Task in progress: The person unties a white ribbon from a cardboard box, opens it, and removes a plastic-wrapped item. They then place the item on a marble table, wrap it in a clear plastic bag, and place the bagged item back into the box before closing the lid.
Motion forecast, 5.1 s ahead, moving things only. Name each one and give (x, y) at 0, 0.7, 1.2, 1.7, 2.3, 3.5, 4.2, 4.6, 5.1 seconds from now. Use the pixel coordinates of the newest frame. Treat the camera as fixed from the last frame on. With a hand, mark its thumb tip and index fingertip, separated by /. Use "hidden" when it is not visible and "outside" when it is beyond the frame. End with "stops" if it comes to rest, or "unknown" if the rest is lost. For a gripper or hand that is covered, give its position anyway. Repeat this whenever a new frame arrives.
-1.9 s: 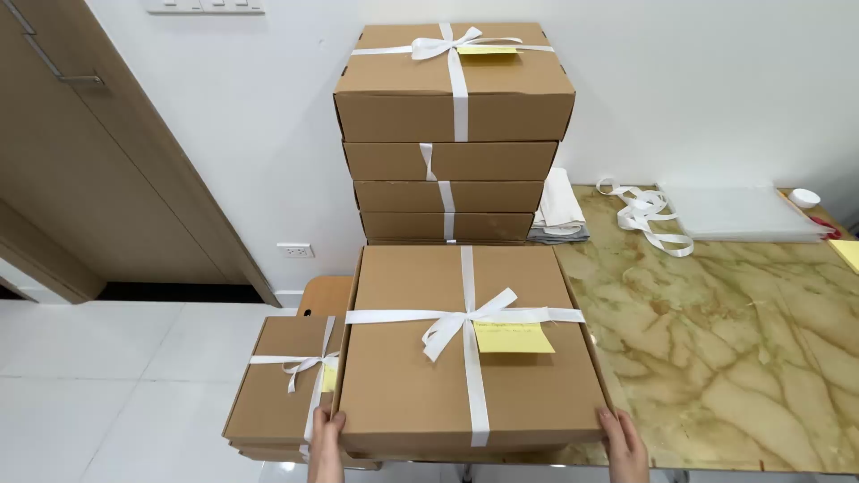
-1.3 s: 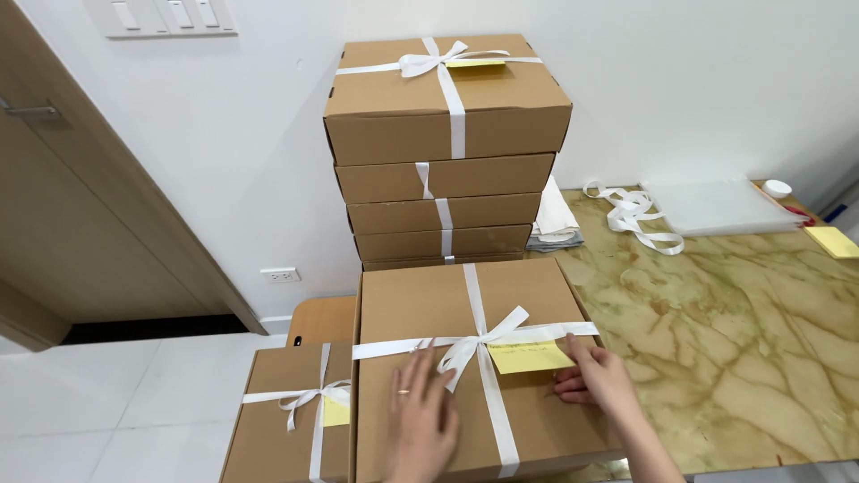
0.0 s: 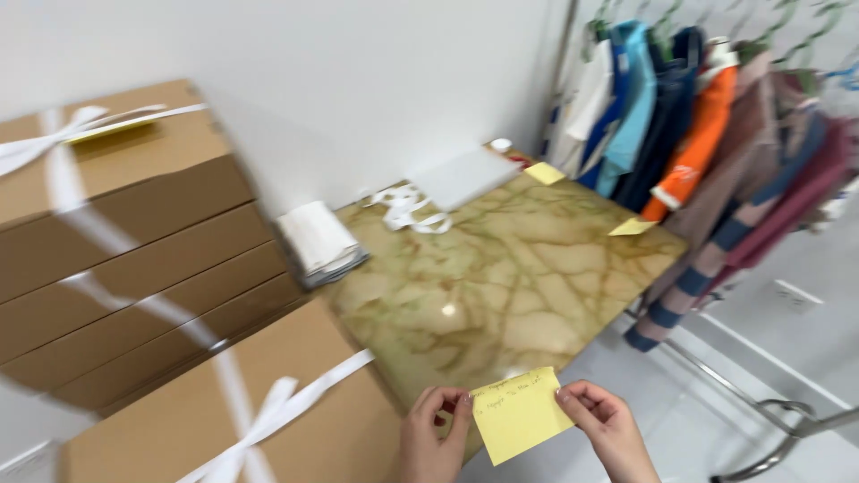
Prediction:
yellow handwritten sticky note: (521, 415) (662, 350) (658, 272) (632, 240) (630, 241) (630, 235) hidden hidden hidden
left hand: (465, 399)/(468, 404) (630, 328)/(625, 327) (636, 253)/(634, 254) (617, 225)/(613, 226) (607, 237)/(608, 238) (604, 242)/(594, 242) (520, 330)/(510, 327) outside outside
right hand: (560, 395)/(556, 403) (682, 319)/(680, 323) (667, 250)/(663, 250) (629, 230)/(628, 231) (627, 227)/(630, 228) (639, 220)/(634, 209) (550, 229)/(550, 222) (504, 302)/(501, 293) (366, 350)/(361, 345)

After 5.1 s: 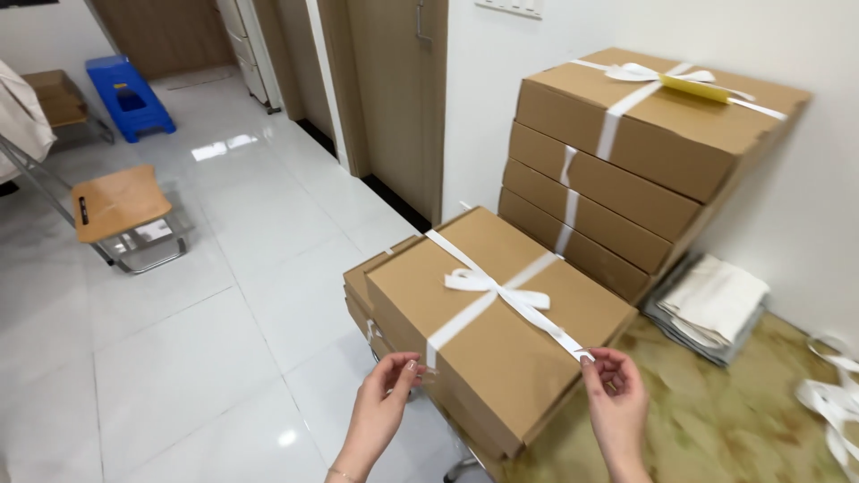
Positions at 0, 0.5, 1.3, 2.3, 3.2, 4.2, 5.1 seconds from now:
long white ribbon: (498, 290) (498, 290) (503, 292) (497, 287) (511, 309) (513, 315) (521, 318)
left hand: (412, 364)/(420, 361) (437, 283)/(436, 284) (454, 293)/(442, 293) (471, 256)/(468, 264) (507, 294)/(505, 296) (502, 302)/(507, 294) (514, 302)/(514, 303)
right hand: (587, 361)/(591, 354) (545, 317)/(545, 313) (535, 327)/(535, 328) (515, 295)/(523, 296) (504, 300)/(516, 294) (517, 300)/(519, 299) (526, 299)/(524, 305)

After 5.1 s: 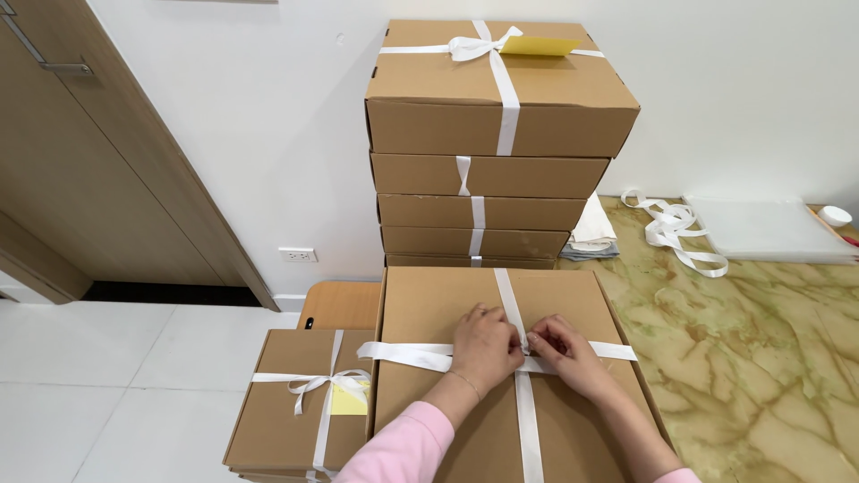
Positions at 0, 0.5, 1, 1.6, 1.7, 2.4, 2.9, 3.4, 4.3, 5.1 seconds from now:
long white ribbon: (523, 352) (521, 354) (517, 350) (516, 342) (523, 336) (505, 339) (501, 332) (501, 335) (501, 333) (564, 308)
left hand: (517, 346)/(516, 347) (522, 345)/(523, 345) (508, 341)/(503, 341) (521, 318)/(515, 319) (525, 332)/(511, 313) (449, 282)/(458, 285) (361, 227)/(356, 234) (531, 392)/(494, 364) outside (510, 340)/(504, 329)
right hand: (530, 336)/(532, 343) (525, 351)/(533, 345) (524, 353)/(537, 345) (536, 333)/(545, 332) (546, 322)/(553, 324) (601, 298)/(613, 301) (531, 315)/(533, 314) (512, 289)/(518, 283) (507, 318)/(508, 309) (648, 185)/(639, 217)

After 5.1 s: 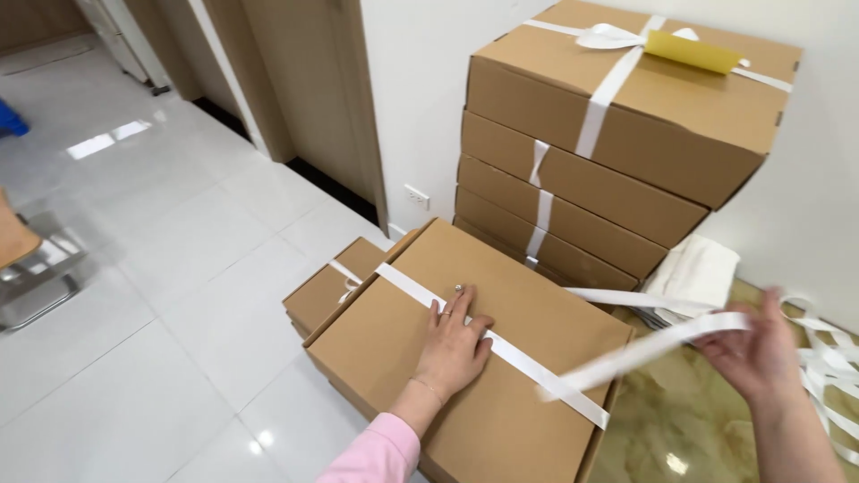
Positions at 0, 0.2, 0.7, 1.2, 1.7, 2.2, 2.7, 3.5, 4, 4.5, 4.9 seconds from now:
large brown cardboard box: (467, 349) (467, 349) (467, 349) (467, 349) (467, 349) (487, 344) (489, 358) (439, 343) (451, 362) stops
long white ribbon: (591, 365) (556, 377) (505, 365) (486, 288) (520, 271) (628, 362) (628, 362) outside outside outside outside
left hand: (487, 340)/(489, 328) (495, 349)/(487, 338) (494, 360)/(470, 341) (374, 208)/(362, 218) (393, 206)/(395, 209) (409, 237)/(406, 245) (369, 293)/(372, 303) (343, 283)/(356, 295) (388, 299)/(375, 258) outside outside
right hand: (778, 285)/(734, 314) (722, 307)/(728, 337) (540, 404)/(538, 393) (625, 371)/(625, 363) (693, 334)/(695, 339) (642, 343)/(628, 340) (638, 404)/(628, 401) outside outside outside outside

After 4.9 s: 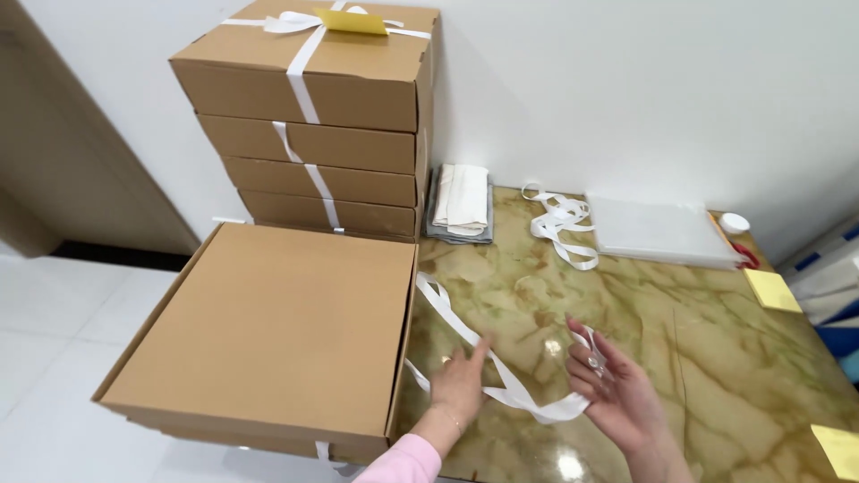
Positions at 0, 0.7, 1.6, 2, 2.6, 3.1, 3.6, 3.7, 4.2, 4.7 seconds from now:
long white ribbon: (530, 396) (541, 279) (633, 294) (637, 321) (606, 224) (568, 193) (545, 215) stops
left hand: (484, 395)/(490, 336) (539, 288)/(562, 259) (584, 201)/(596, 228) (654, 179)/(666, 204) (556, 270)/(548, 270) (541, 254)/(534, 256) (552, 274)/(545, 271) (555, 274)/(548, 270) (467, 309)/(461, 297) (226, 376)/(225, 361)
right hand: (594, 337)/(569, 327) (498, 299)/(503, 260) (640, 315)/(637, 297) (599, 354)/(591, 362) (642, 189)/(639, 183) (594, 179)/(602, 181) (582, 226)/(582, 224) (582, 234)/(579, 233) (556, 308)/(545, 307) (467, 318)/(462, 316)

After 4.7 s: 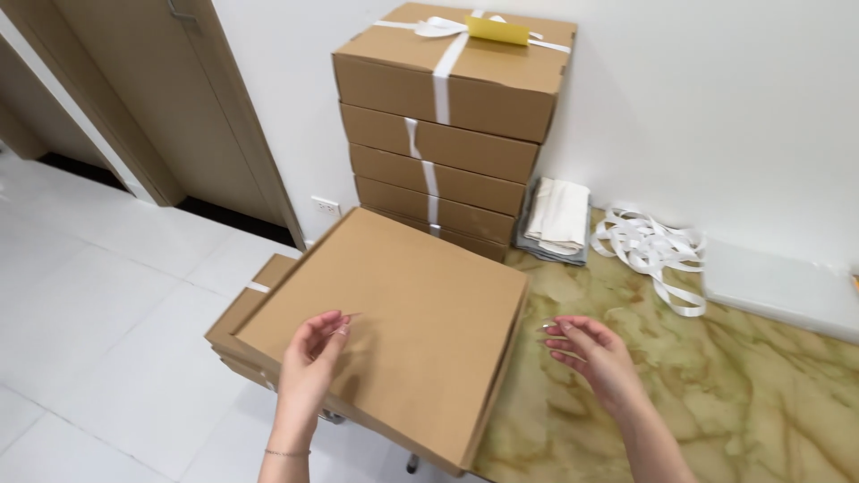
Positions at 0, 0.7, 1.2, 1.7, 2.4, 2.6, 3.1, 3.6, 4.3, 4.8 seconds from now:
large brown cardboard box: (387, 329) (436, 332) (434, 316) stops
left hand: (343, 328)/(342, 315) (253, 313)/(270, 314) (249, 312)/(273, 319) (245, 330)/(272, 337) (241, 319)/(248, 348) (238, 319)/(251, 345) (245, 317)/(258, 339) (259, 320)/(259, 333) (337, 217)/(339, 229) (341, 185)/(351, 201)
right hand: (564, 325)/(557, 323) (490, 380)/(495, 380) (496, 346)/(487, 350) (483, 387)/(490, 389) (473, 394)/(483, 400) (477, 394)/(483, 404) (476, 391)/(479, 408) (481, 395)/(482, 405) (512, 267)/(514, 274) (519, 234)/(499, 243)

